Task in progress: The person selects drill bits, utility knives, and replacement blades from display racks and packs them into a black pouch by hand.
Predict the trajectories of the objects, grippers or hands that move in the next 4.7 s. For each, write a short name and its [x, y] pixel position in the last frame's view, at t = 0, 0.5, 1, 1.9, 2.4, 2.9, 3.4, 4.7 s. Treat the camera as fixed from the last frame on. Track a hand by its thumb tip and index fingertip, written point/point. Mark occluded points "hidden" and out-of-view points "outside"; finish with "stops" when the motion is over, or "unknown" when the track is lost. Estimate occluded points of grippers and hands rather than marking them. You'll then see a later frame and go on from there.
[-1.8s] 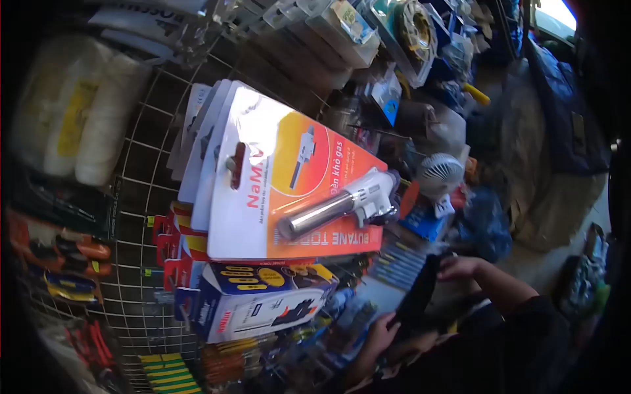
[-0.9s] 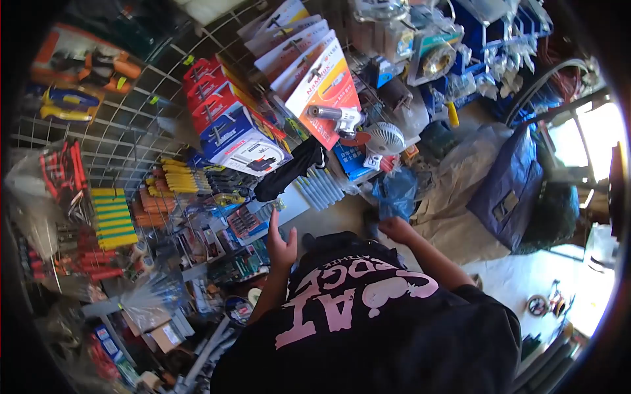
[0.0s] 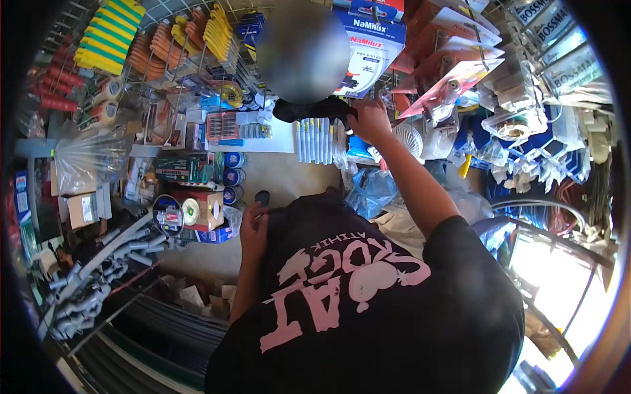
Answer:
black cloth with white stripe: [314, 109] [287, 139] [256, 151] [285, 89] [270, 86] stops
clear Makita case with red label: hidden hidden hidden hidden hidden [169, 221] [169, 221] [152, 216]
left hand: [267, 216]/[260, 202] [292, 136]/[293, 136] [260, 152]/[265, 150] [286, 92]/[281, 99] [238, 193]/[238, 191] [186, 230]/[184, 229] [158, 218]/[150, 217] [154, 213]/[153, 213]
right hand: [351, 118]/[354, 109] [365, 96]/[370, 105] [366, 103]/[366, 101] [361, 166]/[370, 161] [346, 217]/[348, 213] [311, 179]/[313, 174] [296, 221]/[301, 220] [311, 265]/[316, 263]

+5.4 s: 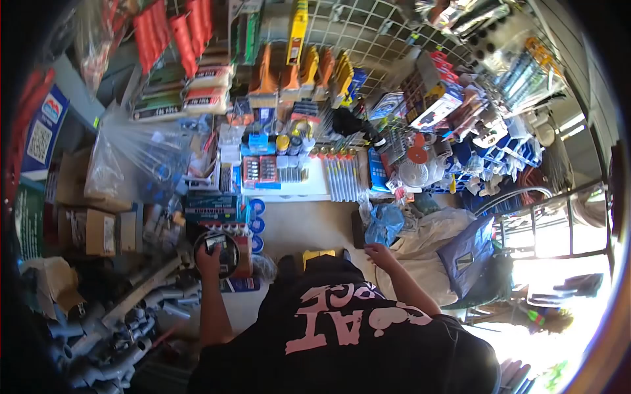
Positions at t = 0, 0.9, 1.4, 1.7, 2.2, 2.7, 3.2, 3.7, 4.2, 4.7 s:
black pack of bits: hidden [376, 137] [397, 51] [386, 38] [337, 32] [337, 17] stops
clear Makita case with red label: [214, 243] [325, 126] [392, 79] [366, 69] [346, 45] [339, 37] [325, 31] [328, 25] stops
left hand: [218, 244]/[212, 240] [325, 147]/[327, 128] [390, 91]/[372, 68] [364, 79]/[341, 62] [346, 52]/[325, 39] [339, 42]/[323, 29] [331, 34]/[315, 29] [344, 61]/[323, 47] [212, 219]/[209, 214] [233, 256]/[228, 257]
right hand: [365, 250]/[364, 247] [376, 147]/[382, 142] [402, 59]/[402, 61] [391, 46]/[393, 44] [343, 40]/[344, 40] [390, 81]/[396, 61] [430, 112]/[436, 94] [427, 122]/[426, 115] [347, 191]/[340, 184] [335, 243]/[326, 233]

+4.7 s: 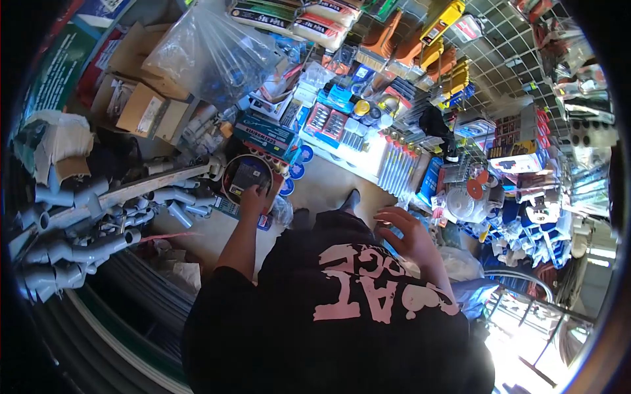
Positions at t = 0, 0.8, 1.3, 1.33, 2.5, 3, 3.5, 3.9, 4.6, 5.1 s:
hex key set with orange holder: hidden hidden [242, 178] [242, 178] [362, 191] [433, 180] [499, 85] [492, 52] [498, 40] [486, 35]
small clear case of bits: hidden [262, 185] [242, 174] [242, 176] [345, 180] [406, 183] [426, 80] [447, 64] [478, 51] [483, 46]
left hand: [265, 189]/[258, 188] [263, 188]/[259, 189] [242, 174]/[237, 176] [243, 173]/[238, 176] [343, 165]/[363, 173] [413, 171]/[417, 150] [423, 76]/[433, 73] [454, 75]/[451, 58] [482, 60]/[477, 45] [489, 53]/[483, 40]
right hand: [383, 231]/[381, 217] [401, 285]/[400, 286] [402, 276]/[401, 275] [401, 277]/[400, 276] [400, 207]/[388, 175] [422, 188]/[412, 165] [496, 89]/[486, 77] [484, 53]/[486, 53] [488, 45]/[479, 53] [481, 40]/[479, 44]

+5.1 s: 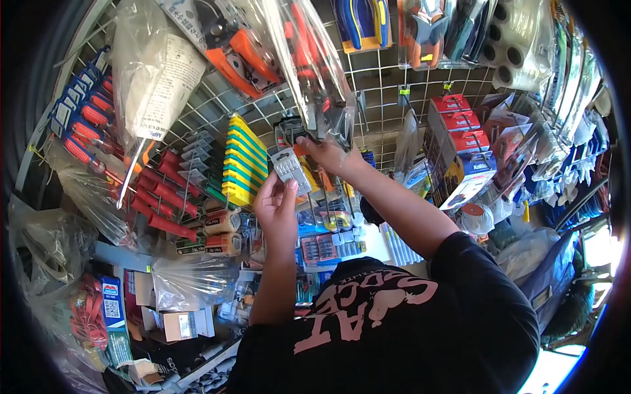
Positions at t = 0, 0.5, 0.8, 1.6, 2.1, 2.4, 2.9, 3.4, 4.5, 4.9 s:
small clear case of bits: [290, 170] [297, 161] [299, 149] stops
blue case full of drill bits: hidden hidden hidden hidden hidden hidden hidden [271, 337] [292, 344] [337, 349]
blue case with two bits: hidden hidden hidden hidden hidden hidden hidden hidden [305, 334] [335, 327]
left hand: [294, 179]/[286, 163] [299, 171]/[294, 156] [301, 156]/[292, 149] [295, 150]/[269, 133] [304, 153]/[283, 134] [309, 164]/[280, 142] [292, 301]/[294, 299] [278, 335]/[266, 332] [303, 334]/[301, 324] [338, 332]/[338, 319]
right hand: [301, 143]/[312, 139] [313, 176]/[324, 175] [315, 188]/[323, 183] [308, 175]/[314, 138] [311, 164]/[317, 132] [317, 169]/[321, 136] [363, 256]/[356, 253] [371, 314]/[372, 308] [345, 344]/[344, 330] [356, 343]/[356, 327]

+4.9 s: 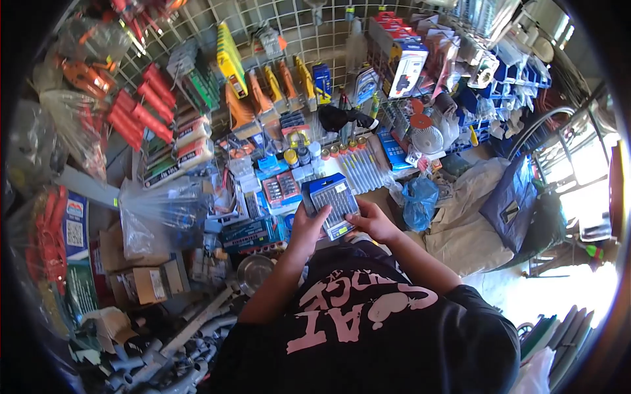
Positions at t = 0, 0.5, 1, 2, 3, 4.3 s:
blue case full of drill bits: [333, 206] [362, 108] [336, 37] [316, 28] stops
blue case with two bits: [321, 204] [307, 157] [288, 111] [325, 49] [324, 45] [319, 35]
left hand: [327, 206]/[322, 196] [298, 161]/[299, 146] [283, 115]/[281, 102] [322, 45]/[321, 42] [322, 43]/[312, 37] [324, 38]/[309, 27]
right hand: [348, 216]/[342, 205] [372, 128]/[369, 112] [346, 51]/[342, 44] [330, 43]/[326, 47] [343, 54]/[340, 53] [335, 51]/[341, 38]

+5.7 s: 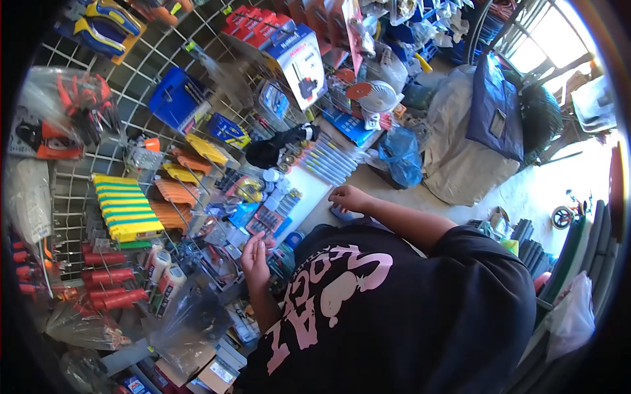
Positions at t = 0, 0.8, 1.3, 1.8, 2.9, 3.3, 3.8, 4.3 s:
left hand: [261, 243]/[263, 234] [298, 272]/[301, 264] [341, 254]/[342, 246] [359, 240]/[356, 239] [365, 253]/[359, 249] [361, 233]/[357, 235] [362, 238]/[359, 241] [338, 188]/[337, 191]
right hand: [331, 199]/[331, 202] [378, 245]/[378, 241] [396, 240]/[394, 236] [421, 202]/[416, 202] [393, 242]/[394, 239] [395, 241]/[396, 241] [379, 220]/[384, 226] [362, 189]/[362, 189]

